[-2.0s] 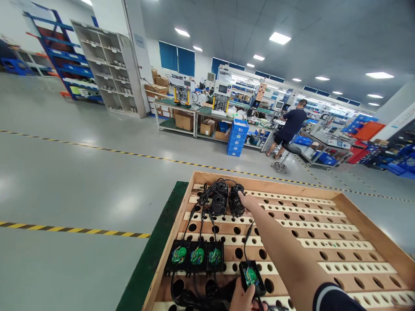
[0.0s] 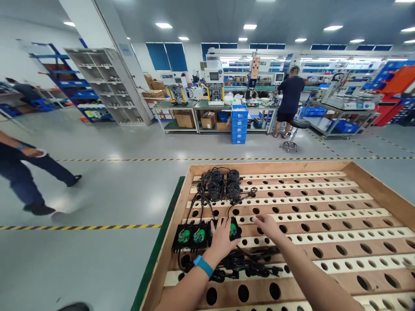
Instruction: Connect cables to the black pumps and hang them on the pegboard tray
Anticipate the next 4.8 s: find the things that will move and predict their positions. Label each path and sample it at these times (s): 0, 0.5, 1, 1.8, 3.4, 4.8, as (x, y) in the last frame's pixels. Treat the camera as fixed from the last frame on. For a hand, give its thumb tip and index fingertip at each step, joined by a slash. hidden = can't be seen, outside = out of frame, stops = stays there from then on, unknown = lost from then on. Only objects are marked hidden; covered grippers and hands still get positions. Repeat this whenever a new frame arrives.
left hand: (238, 239)/(232, 219) (241, 249)/(234, 221) (239, 245)/(235, 225) (225, 243)/(225, 224) outside unknown

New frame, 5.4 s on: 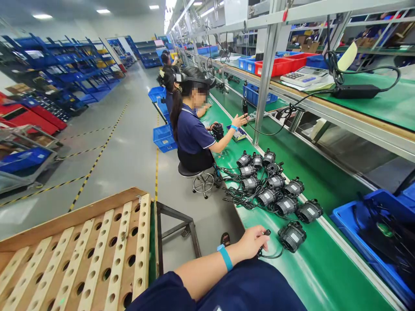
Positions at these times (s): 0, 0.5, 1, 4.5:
black pump with cord: (292, 236) (299, 237) (308, 240) (298, 238)
black controller box with cable: hidden (316, 302) (343, 304) (317, 288)
left hand: (272, 238)/(269, 240) (273, 254)/(276, 256) (282, 262)/(288, 265) (299, 296)/(288, 286)

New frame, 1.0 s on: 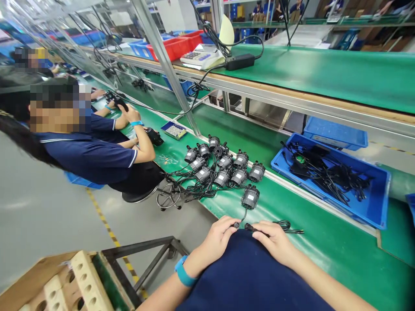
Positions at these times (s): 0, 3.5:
black controller box with cable: (278, 227) (264, 227)
left hand: (236, 227)/(243, 225) (256, 241)/(249, 240)
right hand: (253, 233)/(246, 233) (252, 238)/(262, 250)

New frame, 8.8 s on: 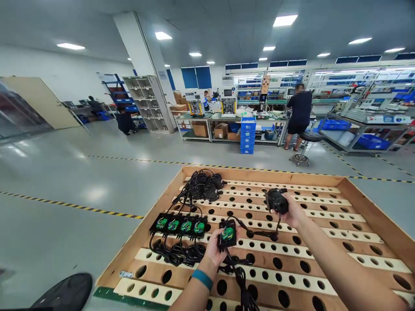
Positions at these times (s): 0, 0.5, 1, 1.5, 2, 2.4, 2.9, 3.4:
black pump with cord: (278, 201) (236, 185) (237, 185) (232, 184) stops
black controller box with cable: (228, 234) (222, 236) (225, 240) (226, 242) (227, 238) (226, 236) (228, 237) (218, 233)
left hand: (226, 230)/(232, 229) (221, 239)/(218, 230) (222, 243)/(218, 234) (222, 243)/(220, 233) (225, 242)/(220, 230) (225, 237)/(223, 229) (233, 247)/(230, 223) (220, 243)/(223, 220)
right hand: (281, 196)/(274, 198) (238, 179)/(235, 184) (239, 178)/(238, 183) (232, 184)/(234, 181) (246, 198)/(248, 200) (222, 211)/(225, 200) (248, 310)/(239, 281) (243, 274)/(237, 267)

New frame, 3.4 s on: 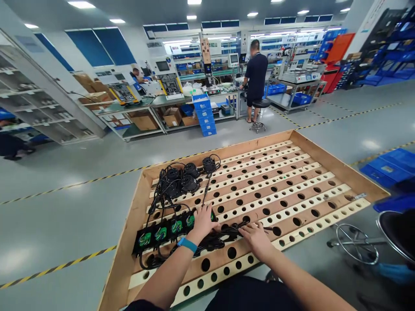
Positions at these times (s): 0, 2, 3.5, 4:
left hand: (217, 223)/(212, 204) (336, 290)/(335, 278) outside outside
right hand: (245, 235)/(238, 233) outside unknown

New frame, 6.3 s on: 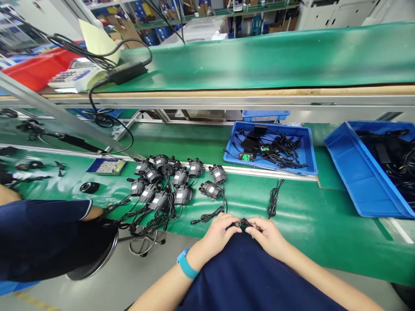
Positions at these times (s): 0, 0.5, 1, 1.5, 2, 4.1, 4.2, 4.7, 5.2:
black controller box with cable: (265, 224) (263, 224) (264, 224) (265, 222) (265, 221) (266, 210) (265, 216) (250, 221) (252, 220)
left hand: (241, 227)/(242, 226) (238, 229)/(240, 222) (239, 234)/(241, 233) (240, 235)/(234, 245) (240, 232)/(235, 239) (232, 233)/(224, 232) (231, 233)/(225, 233) (224, 230)/(223, 233) (227, 228)/(224, 230)
right hand: (246, 227)/(245, 228) (246, 228)/(251, 240) (245, 232)/(249, 241) (248, 231)/(248, 236) (247, 229)/(247, 233) (225, 230)/(235, 235) (225, 231)/(234, 235) (223, 234)/(229, 235) (223, 231)/(227, 229)

